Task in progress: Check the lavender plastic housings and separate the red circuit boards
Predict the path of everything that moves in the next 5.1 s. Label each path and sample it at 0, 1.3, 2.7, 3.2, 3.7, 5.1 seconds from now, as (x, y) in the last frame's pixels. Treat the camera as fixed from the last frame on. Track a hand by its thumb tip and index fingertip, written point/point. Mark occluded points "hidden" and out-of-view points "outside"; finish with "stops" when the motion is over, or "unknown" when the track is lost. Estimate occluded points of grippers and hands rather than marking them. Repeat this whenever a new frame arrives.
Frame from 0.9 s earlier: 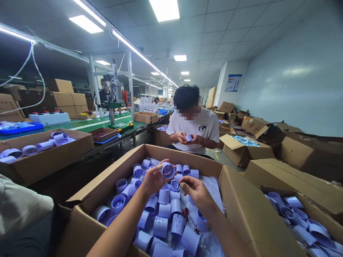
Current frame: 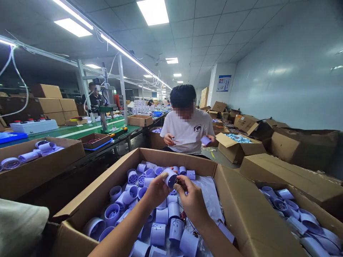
lavender plastic housing: (170, 178) (172, 180) (176, 178) (268, 182) hidden hidden
left hand: (168, 173)/(173, 169) (170, 176)/(177, 169) (173, 176)/(173, 174) (172, 205)/(172, 201) (166, 195)/(163, 197) (181, 198)/(183, 196)
right hand: (176, 184)/(174, 178) (175, 182)/(173, 187) (170, 183)/(173, 173) (225, 161)/(216, 165) unknown

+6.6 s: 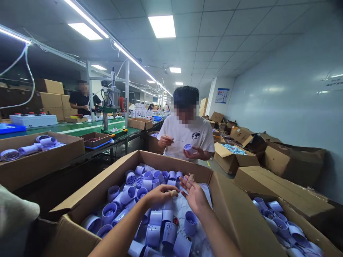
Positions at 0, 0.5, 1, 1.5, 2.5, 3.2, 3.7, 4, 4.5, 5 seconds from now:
lavender plastic housing: (167, 202) (169, 198) (168, 194) (160, 185) (159, 175) (162, 178) (164, 179) (164, 179) (164, 179) (167, 183)
small red circuit board: (187, 178) (175, 186) (179, 183) (185, 181) (183, 183) (171, 191) (169, 193) (167, 196) (169, 194) (170, 188)
left hand: (179, 192)/(180, 196) (176, 185)/(179, 181) (176, 189)/(174, 177) (167, 185)/(163, 178) (164, 179)/(159, 169) (161, 185)/(165, 172) (164, 188)/(168, 174) (166, 186)/(167, 173) (167, 184)/(166, 172) (167, 190)/(172, 177)
right hand: (190, 176)/(185, 178) (175, 185)/(172, 185) (180, 181)/(178, 182) (184, 180)/(185, 175) (184, 183)/(182, 179) (169, 195)/(168, 191) (168, 197)/(166, 193) (166, 199)/(164, 195) (167, 197)/(167, 193) (169, 192)/(167, 188)

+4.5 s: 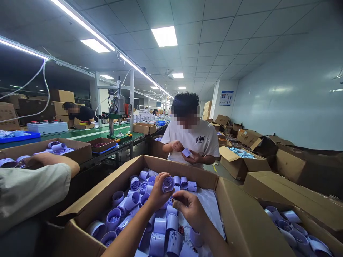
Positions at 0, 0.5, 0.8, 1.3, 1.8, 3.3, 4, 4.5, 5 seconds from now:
lavender plastic housing: (168, 184) (171, 189) (174, 193) (174, 194) (173, 194) (177, 195) hidden hidden hidden
small red circuit board: (173, 200) (174, 194) (177, 191) (176, 189) (175, 190) hidden hidden hidden hidden
left hand: (171, 190)/(170, 177) (171, 196)/(176, 183) (176, 199)/(180, 187) (175, 196)/(180, 186) (176, 195)/(179, 186) (177, 196)/(180, 190) (153, 195)/(150, 196) (159, 184)/(156, 184) (164, 196)/(166, 197)
right hand: (170, 203)/(171, 199) (173, 198)/(171, 194) (178, 195)/(175, 189) (181, 192)/(177, 195) (177, 193)/(175, 193) (175, 198)/(175, 185) (183, 193)/(189, 203) (184, 239)/(179, 226) (188, 226)/(183, 222)

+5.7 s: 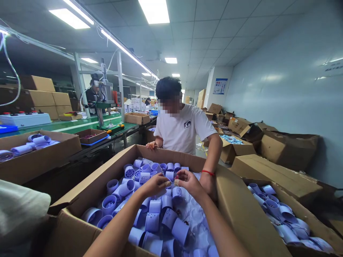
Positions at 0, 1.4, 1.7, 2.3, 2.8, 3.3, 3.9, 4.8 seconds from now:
lavender plastic housing: (160, 190) (164, 183) (175, 181) (160, 168) (163, 172) (166, 176) (169, 181) (171, 181)
small red circuit board: (177, 179) (182, 174) (182, 171) (176, 174) (174, 177) (175, 175) (171, 178) hidden
left hand: (170, 183)/(169, 189) (170, 173)/(168, 177) (181, 187)/(174, 176) (162, 174)/(161, 162) (160, 179)/(166, 166) (164, 182)/(170, 169) (169, 186)/(175, 175) (171, 187)/(176, 179)
right hand: (174, 181)/(177, 176) (179, 171)/(179, 169) (180, 169)/(179, 168) (173, 176)/(173, 172) (171, 180)/(168, 175) (173, 176)/(173, 173) (173, 181)/(168, 179) (175, 182)/(171, 176)

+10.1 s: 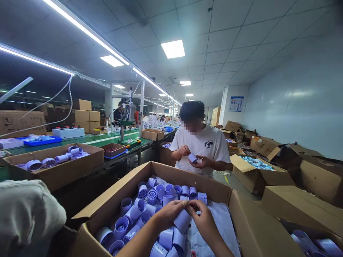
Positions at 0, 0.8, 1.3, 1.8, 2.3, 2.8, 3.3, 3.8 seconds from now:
lavender plastic housing: (182, 220) (175, 203) (175, 194) (179, 200) (183, 206) (186, 211) (186, 212) (183, 223)
small red circuit board: (190, 201) (206, 196) (200, 206) (189, 211) (190, 206) (188, 206) hidden hidden
left hand: (190, 200)/(194, 211) (184, 196)/(179, 193) (180, 206)/(178, 188) (185, 209)/(184, 194) (183, 215)/(188, 201) (181, 221)/(190, 205) (182, 222)/(191, 205) (176, 233)/(192, 221)
right hand: (187, 204)/(186, 207) (204, 195)/(204, 192) (200, 206)/(196, 200) (191, 211)/(187, 206) (186, 209)/(186, 202) (187, 212)/(181, 209) (191, 211)/(185, 205) (191, 214)/(179, 201)

